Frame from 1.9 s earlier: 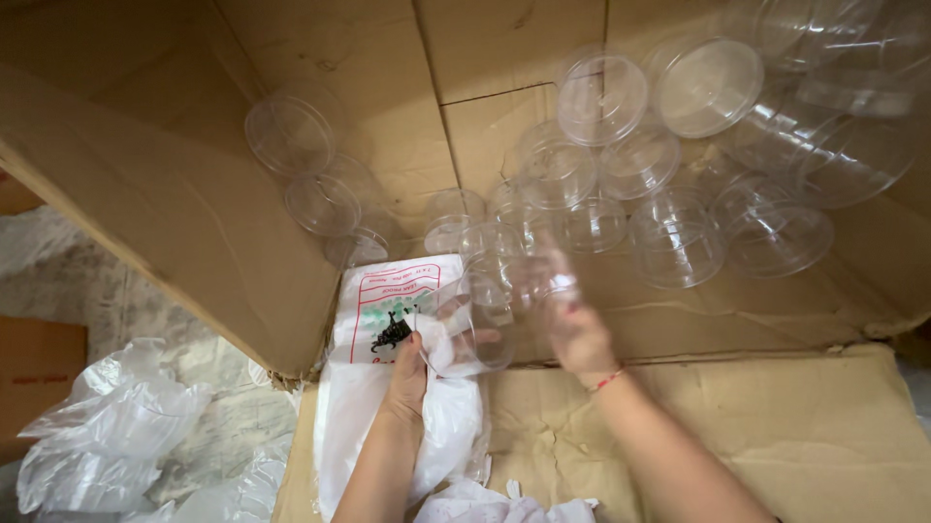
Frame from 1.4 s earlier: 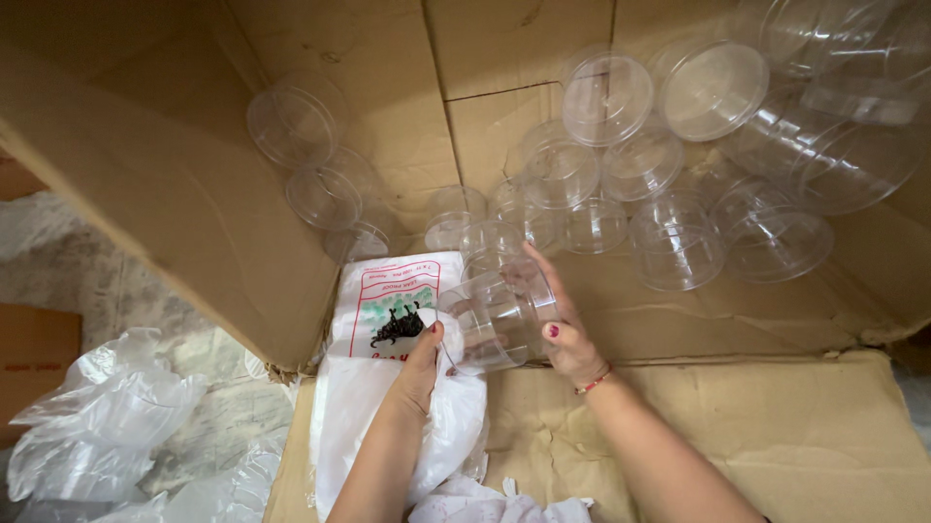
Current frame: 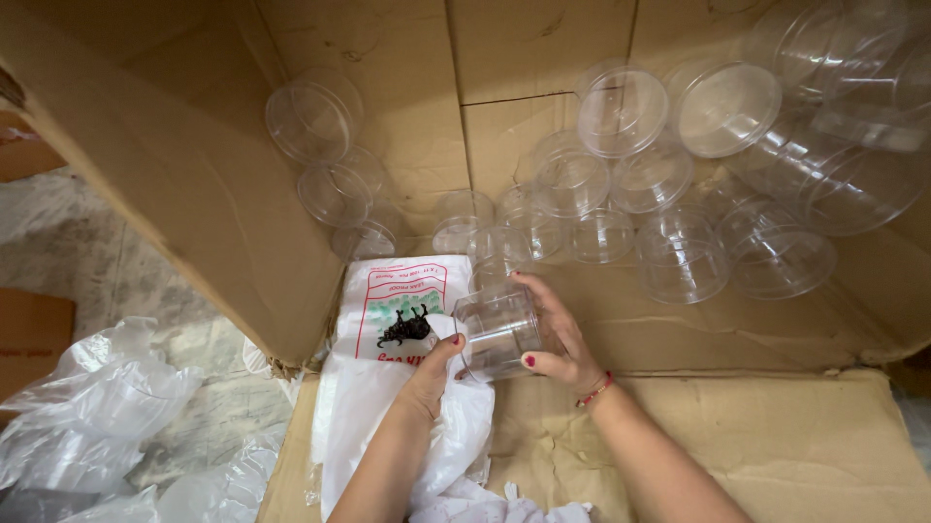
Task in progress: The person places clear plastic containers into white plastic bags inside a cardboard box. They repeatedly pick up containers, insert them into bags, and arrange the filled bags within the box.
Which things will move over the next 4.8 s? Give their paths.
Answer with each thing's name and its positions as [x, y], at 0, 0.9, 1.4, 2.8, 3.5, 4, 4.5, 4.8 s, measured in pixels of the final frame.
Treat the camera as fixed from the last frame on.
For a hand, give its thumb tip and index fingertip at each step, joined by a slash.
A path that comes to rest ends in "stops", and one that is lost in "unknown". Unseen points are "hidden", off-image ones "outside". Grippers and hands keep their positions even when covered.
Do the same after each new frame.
clear plastic container: [499, 331] [485, 319] [487, 321] [505, 302] [516, 301] [520, 311] [507, 311] [499, 320]
bunch of white plastic bags: [454, 421] [445, 406] [451, 404] [474, 369] [484, 359] [489, 374] [478, 378] [467, 407]
left hand: [460, 340]/[476, 337] [454, 333]/[464, 319] [459, 337]/[468, 323] [476, 324]/[481, 309] [486, 334]/[495, 297] [493, 343]/[490, 311] [479, 342]/[481, 316] [477, 356]/[473, 324]
right hand: [527, 362]/[513, 278] [508, 337]/[496, 262] [509, 345]/[494, 273] [528, 309]/[522, 243] [542, 314]/[530, 247] [558, 322]/[534, 263] [532, 324]/[517, 262] [524, 338]/[508, 276]

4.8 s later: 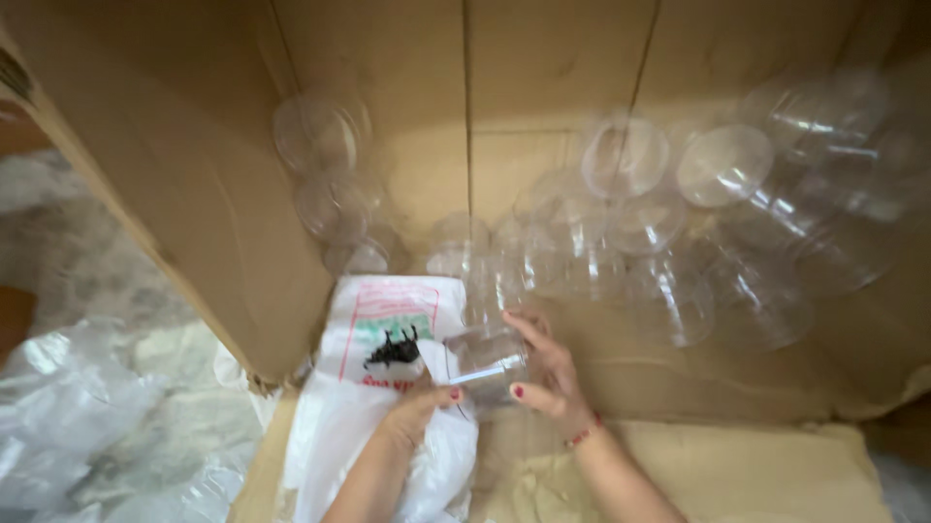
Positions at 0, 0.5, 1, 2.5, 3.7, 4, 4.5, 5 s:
clear plastic container: [486, 365] [480, 373] [473, 379] [459, 365] [465, 346] [453, 339] stops
bunch of white plastic bags: [441, 453] [429, 466] [423, 472] [411, 459] [337, 458] [377, 480] [415, 443] [421, 446]
left hand: [457, 399]/[453, 361] [449, 408]/[449, 364] [439, 409]/[441, 360] [428, 395]/[436, 352] [358, 349]/[355, 324] [382, 360]/[392, 340] [432, 386]/[432, 357] [429, 365]/[422, 327]
right hand: [519, 394]/[504, 322] [510, 409]/[493, 332] [499, 414]/[483, 336] [481, 398]/[472, 321] [467, 363]/[482, 304] [453, 378]/[461, 335] [502, 329]/[493, 330] [460, 347]/[457, 340]

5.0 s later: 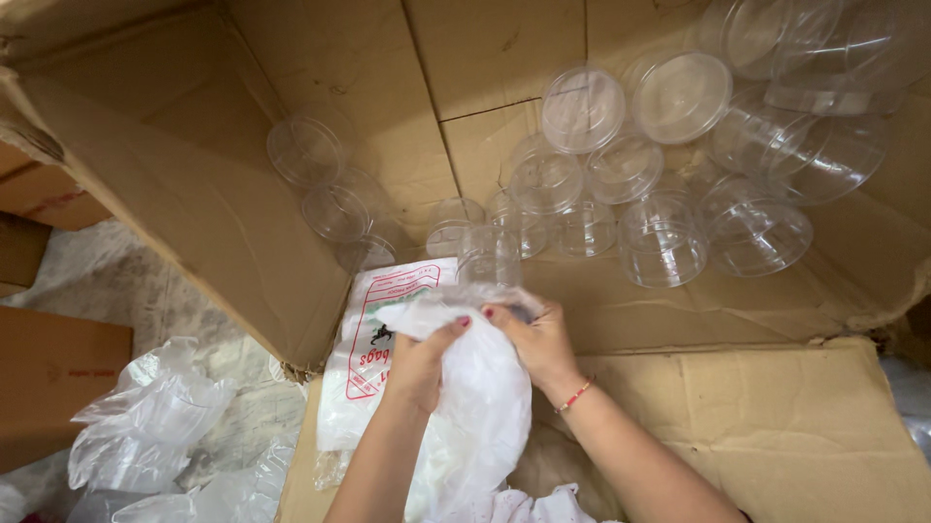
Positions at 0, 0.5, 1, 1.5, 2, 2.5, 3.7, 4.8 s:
clear plastic container: [488, 303] [488, 303] [488, 303] [488, 303] [480, 298] [469, 336] hidden hidden
clear plastic container: [663, 241] [663, 241] [663, 241] [663, 241] [663, 241] [663, 241] [598, 255] hidden
bunch of white plastic bags: [470, 400] [466, 397] [462, 395] [436, 435] [418, 416] [409, 441] [166, 470] [431, 387]
translucent plastic bag: hidden hidden [485, 324] [483, 378] [462, 353] [466, 378] [199, 439] [206, 366]
left hand: [464, 325]/[454, 294] [453, 312]/[444, 288] [439, 301]/[439, 288] [413, 338]/[440, 341] [443, 294]/[437, 288] [424, 306]/[439, 309] [138, 403]/[123, 407] [409, 284]/[427, 264]
right hand: [492, 306]/[490, 301] [505, 294]/[500, 289] [526, 287]/[522, 281] [555, 287]/[546, 296] [513, 282]/[517, 280] [512, 285]/[506, 284] [580, 274]/[617, 225] [467, 319]/[461, 297]

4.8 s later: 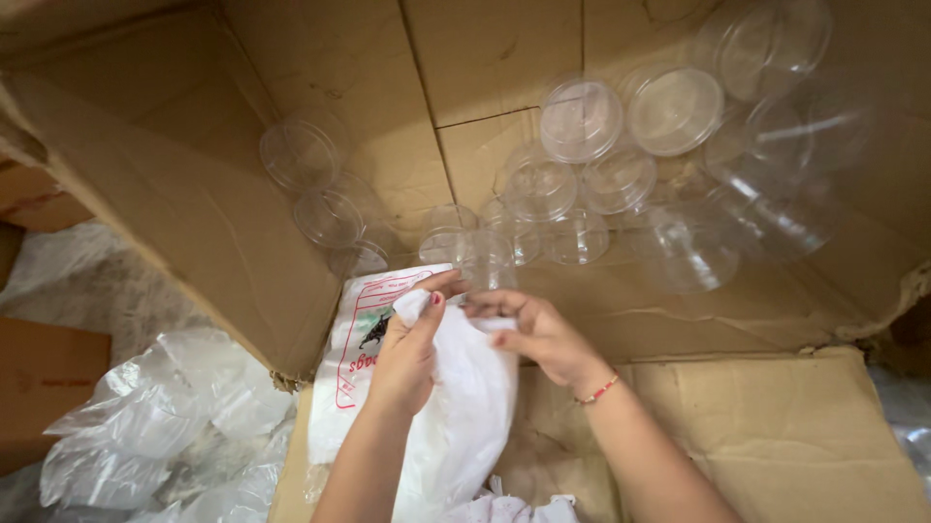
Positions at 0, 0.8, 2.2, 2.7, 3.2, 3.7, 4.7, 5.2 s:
clear plastic container: hidden hidden [481, 318] [480, 347] hidden hidden hidden hidden
clear plastic container: [687, 247] [687, 247] [687, 247] [687, 247] [657, 254] [576, 267] hidden hidden
bunch of white plastic bags: [458, 400] [466, 408] [415, 418] [410, 437] [296, 435] [347, 427] [465, 409] [467, 411]
translucent plastic bag: hidden hidden [473, 378] [485, 369] [382, 394] [250, 407] stops
left hand: [438, 297]/[453, 277] [464, 325]/[458, 299] [439, 309]/[439, 320] [428, 310]/[422, 303] [276, 395]/[290, 372] [191, 421]/[155, 420] [445, 306]/[457, 293] [452, 308]/[445, 295]
right hand: [491, 331]/[482, 309] [497, 308]/[493, 301] [507, 297]/[508, 286] [514, 299]/[498, 304] [635, 257]/[662, 230] [561, 299]/[588, 251] [493, 329]/[491, 314] [497, 311]/[496, 303]

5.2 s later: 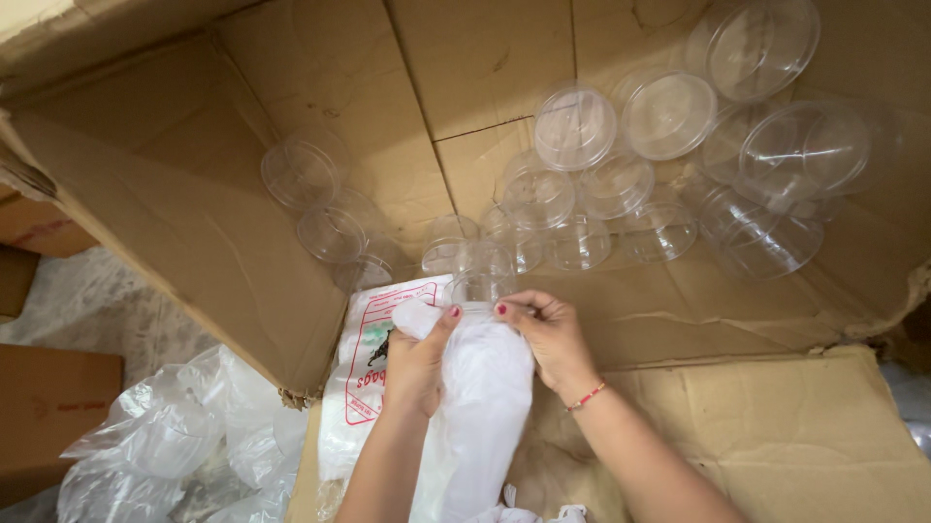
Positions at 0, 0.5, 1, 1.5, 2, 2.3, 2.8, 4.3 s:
clear plastic container: hidden hidden hidden [484, 330] [468, 385] hidden hidden hidden
bunch of white plastic bags: [473, 414] [465, 415] [429, 445] [419, 453] [407, 453] [323, 456] [197, 485] [471, 411]
translucent plastic bag: hidden [484, 343] [472, 395] [485, 369] [468, 399] [395, 420] [237, 417] [237, 417]
left hand: [454, 311]/[447, 298] [459, 314]/[457, 302] [427, 338]/[418, 326] [443, 325]/[455, 326] [419, 328]/[413, 343] [292, 400]/[312, 392] [194, 447]/[162, 451] [463, 339]/[447, 305]
right hand: [499, 312]/[498, 304] [513, 303]/[503, 319] [516, 317]/[527, 311] [515, 306]/[511, 302] [499, 329]/[477, 339] [514, 314]/[488, 318] [506, 311]/[500, 316] [506, 310]/[501, 306]

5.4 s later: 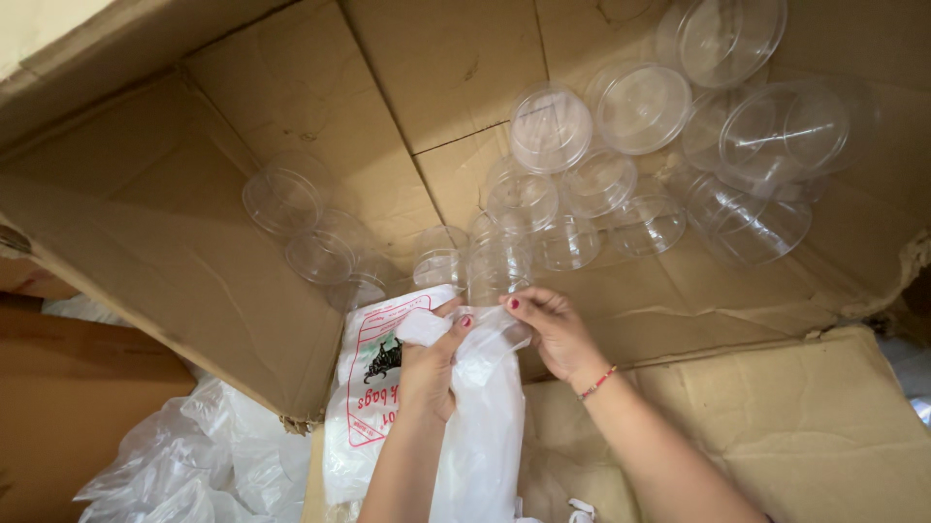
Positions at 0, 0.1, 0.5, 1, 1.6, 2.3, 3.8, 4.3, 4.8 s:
clear plastic container: [499, 270] [499, 270] [499, 270] [499, 270] [486, 274] [491, 321] hidden hidden hidden
clear plastic container: [441, 259] [441, 259] [441, 259] [441, 259] [441, 259] [441, 259] [441, 259] [433, 261] [438, 289]
bunch of white plastic bags: [477, 421] [480, 417] [477, 421] [454, 438] [442, 421] [441, 437] [287, 402] [339, 332] [324, 363]
translucent plastic bag: hidden hidden [491, 349] [510, 381] [530, 302] [521, 344] [224, 434] stops
left hand: [470, 322]/[463, 302] [468, 317]/[461, 301] [460, 321]/[460, 308] [439, 317]/[450, 316] [452, 292]/[457, 280] [449, 313]/[461, 307] [391, 302]/[389, 272] [428, 285]/[431, 262] [433, 333]/[413, 272]
right hand: [517, 304]/[511, 301] [514, 307]/[510, 307] [519, 299]/[516, 314] [546, 290]/[558, 284] [532, 293]/[539, 273] [517, 281]/[507, 276] [510, 305]/[502, 306] [498, 317]/[495, 310] [497, 312]/[493, 309]

